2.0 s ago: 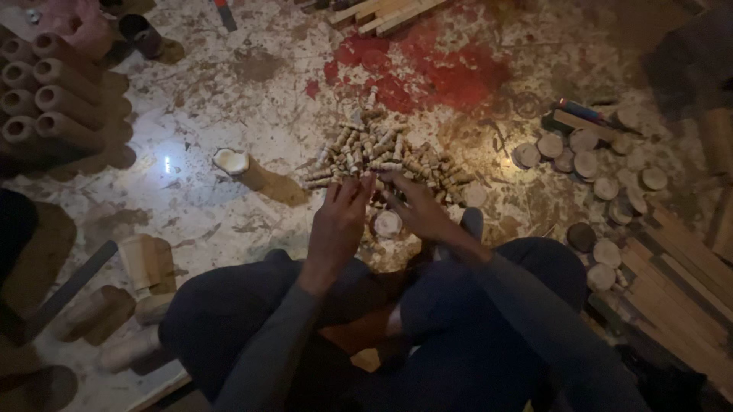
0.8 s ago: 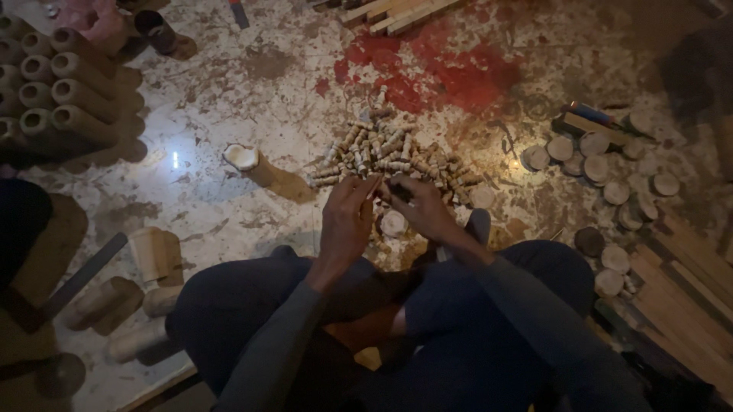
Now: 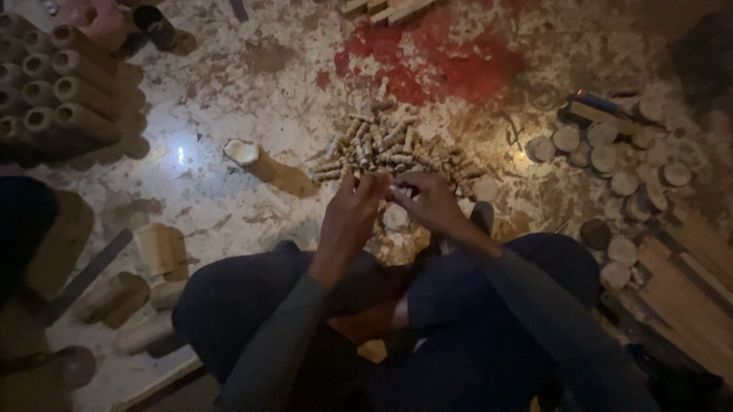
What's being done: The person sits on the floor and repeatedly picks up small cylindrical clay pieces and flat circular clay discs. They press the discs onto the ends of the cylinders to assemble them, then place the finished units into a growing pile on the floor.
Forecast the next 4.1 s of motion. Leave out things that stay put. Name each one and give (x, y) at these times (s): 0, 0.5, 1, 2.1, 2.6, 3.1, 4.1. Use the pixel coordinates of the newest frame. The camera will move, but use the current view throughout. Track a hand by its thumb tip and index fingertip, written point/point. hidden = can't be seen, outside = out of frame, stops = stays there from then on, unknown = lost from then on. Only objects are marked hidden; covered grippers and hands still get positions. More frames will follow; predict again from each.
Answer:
small ridged cylindrical peg: (397, 189) (392, 184) (394, 191) (395, 192) (387, 195) (395, 182) (387, 177)
small reddish piece of sandpaper: (384, 182) (383, 180) (382, 189) (380, 192) (365, 200) (368, 193) hidden
left hand: (373, 200)/(383, 175) (369, 197)/(380, 172) (373, 205)/(380, 182) (373, 208)/(378, 188) (380, 206)/(377, 189) (381, 190)/(368, 191) (369, 196)/(388, 175)

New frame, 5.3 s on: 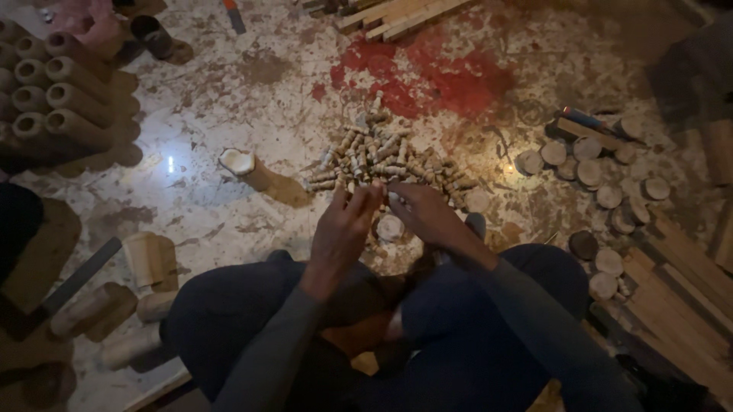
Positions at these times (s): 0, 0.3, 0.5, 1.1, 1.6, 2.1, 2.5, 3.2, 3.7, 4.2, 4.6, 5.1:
small ridged cylindrical peg: (393, 198) (394, 199) (390, 202) (389, 196) (379, 198) (369, 194) (374, 193) (416, 213) (432, 230) (444, 211) (411, 194) (394, 203)
left hand: (367, 212)/(379, 180) (371, 215)/(380, 189) (371, 218)/(377, 193) (367, 213)/(378, 190) (359, 202)/(372, 186) (353, 210)/(366, 183) (355, 208)/(368, 185) (362, 205)/(376, 185) (351, 219)/(364, 196) (332, 209)/(344, 189) (362, 194)/(371, 180) (376, 211)/(381, 197)
right hand: (388, 202)/(384, 193) (391, 208)/(387, 194) (389, 211)/(385, 196) (391, 205)/(387, 193) (382, 202)/(380, 189) (374, 203)/(374, 193) (376, 199)/(376, 195) (408, 223)/(405, 222) (435, 246)/(423, 240) (451, 223)/(445, 214) (409, 199)/(408, 188) (380, 224)/(378, 204)

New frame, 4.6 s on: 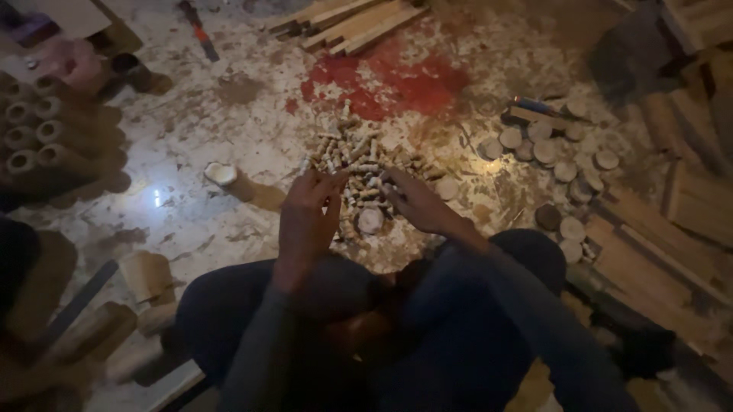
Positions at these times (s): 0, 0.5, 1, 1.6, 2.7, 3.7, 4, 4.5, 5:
small ridged cylindrical peg: (386, 187) (371, 197) hidden hidden (390, 217) (366, 191) (368, 191) (375, 186) (367, 184)
left hand: (337, 187)/(344, 173) (354, 203)/(356, 190) (332, 196)/(333, 187) (343, 197)/(348, 187) (334, 204)/(336, 195) (344, 195)/(355, 170) (348, 197)/(356, 173) (345, 192)/(344, 181) (353, 193)/(356, 180)
right hand: (384, 191)/(383, 182) (360, 217)/(357, 200) (399, 265)/(404, 250) (405, 252)/(408, 238) (388, 236)/(386, 211) (369, 197)/(361, 182) (370, 195)/(363, 185) (379, 183)/(376, 176) (370, 188)/(369, 183)

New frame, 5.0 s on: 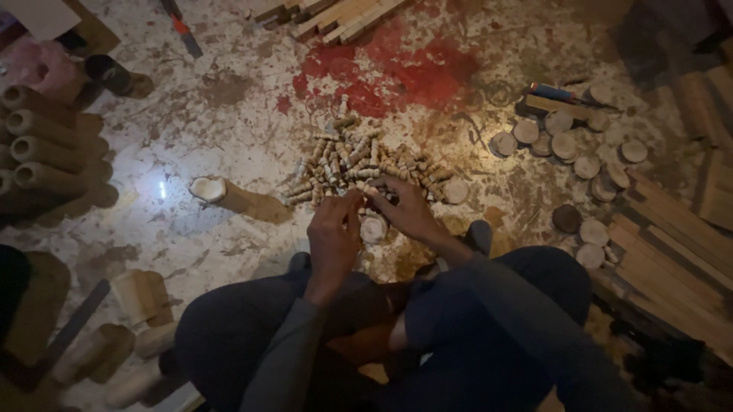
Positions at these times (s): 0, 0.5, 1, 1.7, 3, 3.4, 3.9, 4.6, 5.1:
small ridged cylindrical peg: (369, 189) (370, 181) (372, 193) (338, 186) hidden hidden hidden hidden hidden
small ridged cylindrical peg: hidden hidden hidden hidden hidden (356, 185) (373, 190) stops
small reddish piece of sandpaper: (356, 198) (357, 190) hidden hidden hidden (311, 202) (364, 188) hidden hidden
left hand: (353, 205)/(355, 191) (345, 202)/(353, 186) (348, 214)/(359, 188) (360, 253)/(368, 246) (296, 232)/(308, 228) (301, 210)/(309, 202) (354, 218)/(360, 184) (349, 215)/(361, 184) (339, 205)/(353, 178)
right hand: (372, 194)/(371, 187) (378, 189)/(372, 187) (371, 196)/(369, 200) (343, 191)/(335, 183) (322, 175)/(320, 171) (359, 196)/(358, 184) (380, 206)/(378, 190) (374, 190)/(363, 196) (382, 192)/(375, 184)

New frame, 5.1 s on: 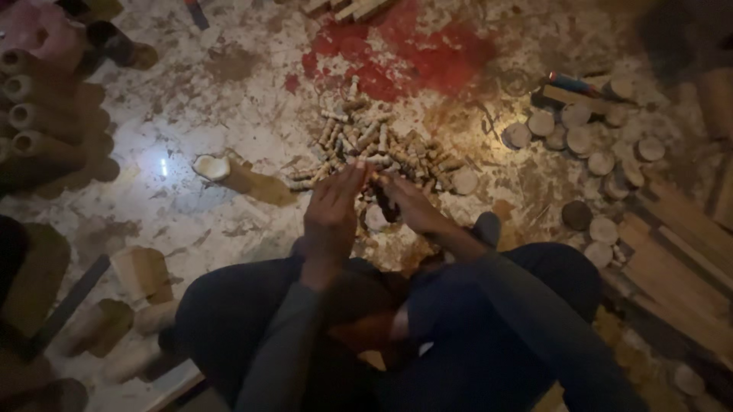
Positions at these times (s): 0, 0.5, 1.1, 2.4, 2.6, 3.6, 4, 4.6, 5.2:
small ridged cylindrical peg: (377, 179) (383, 183) (380, 173) (389, 176) (394, 173) (394, 179) (401, 176) (389, 180) (386, 181)
small reddish piece of sandpaper: hidden hidden hidden (380, 177) (363, 172) (367, 179) (363, 180) (371, 177) (373, 181)
left hand: (345, 191)/(362, 163) (355, 202)/(369, 169) (357, 197)/(368, 167) (357, 198)/(369, 169) (349, 186)/(353, 163) (354, 192)/(360, 167) (344, 194)/(355, 167) (358, 188)/(362, 166) (363, 198)/(370, 169)
right hand: (388, 180)/(381, 171) (389, 188)/(381, 176) (389, 180)/(376, 179) (395, 176)/(381, 181) (399, 167)/(397, 185) (396, 172)/(396, 187) (409, 175)/(393, 166) (393, 177)/(380, 183) (386, 189)/(383, 192)

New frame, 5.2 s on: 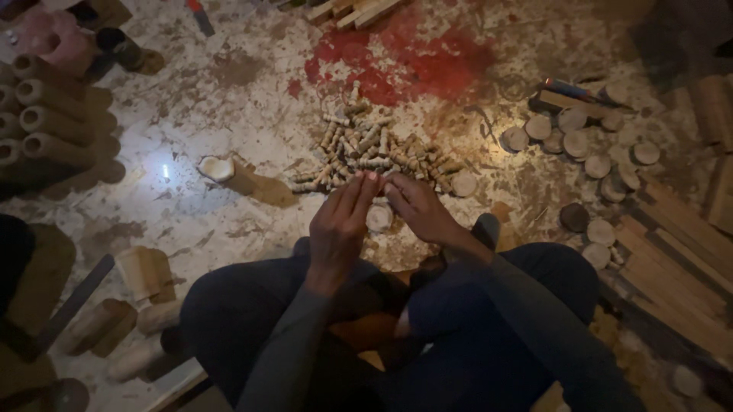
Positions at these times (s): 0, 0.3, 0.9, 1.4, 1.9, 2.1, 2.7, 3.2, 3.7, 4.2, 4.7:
small ridged cylindrical peg: (386, 183) (381, 194) (384, 190) (373, 189) (374, 182) (377, 181) (382, 187) (386, 192) (385, 193) (391, 189) (384, 171)
small reddish piece of sandpaper: (373, 182) (374, 184) (375, 187) hidden hidden hidden (374, 184) (369, 180) (362, 176) (356, 172) (367, 174)
left hand: (364, 199)/(371, 170) (359, 202)/(368, 169) (357, 203)/(367, 175) (353, 199)/(359, 179) (359, 200)/(361, 174) (362, 197)/(365, 169) (360, 206)/(369, 168) (357, 206)/(376, 169) (357, 205)/(370, 169) (339, 191)/(355, 161) (351, 197)/(360, 165)
right hand: (386, 191)/(384, 193) (382, 196)/(375, 178) (383, 200)/(381, 186) (378, 199)/(380, 187) (380, 189)/(376, 175) (380, 188)/(378, 168) (384, 187)/(373, 182) (389, 184)/(378, 190) (389, 179)/(385, 195) (396, 176)/(388, 196) (401, 173)/(388, 180)

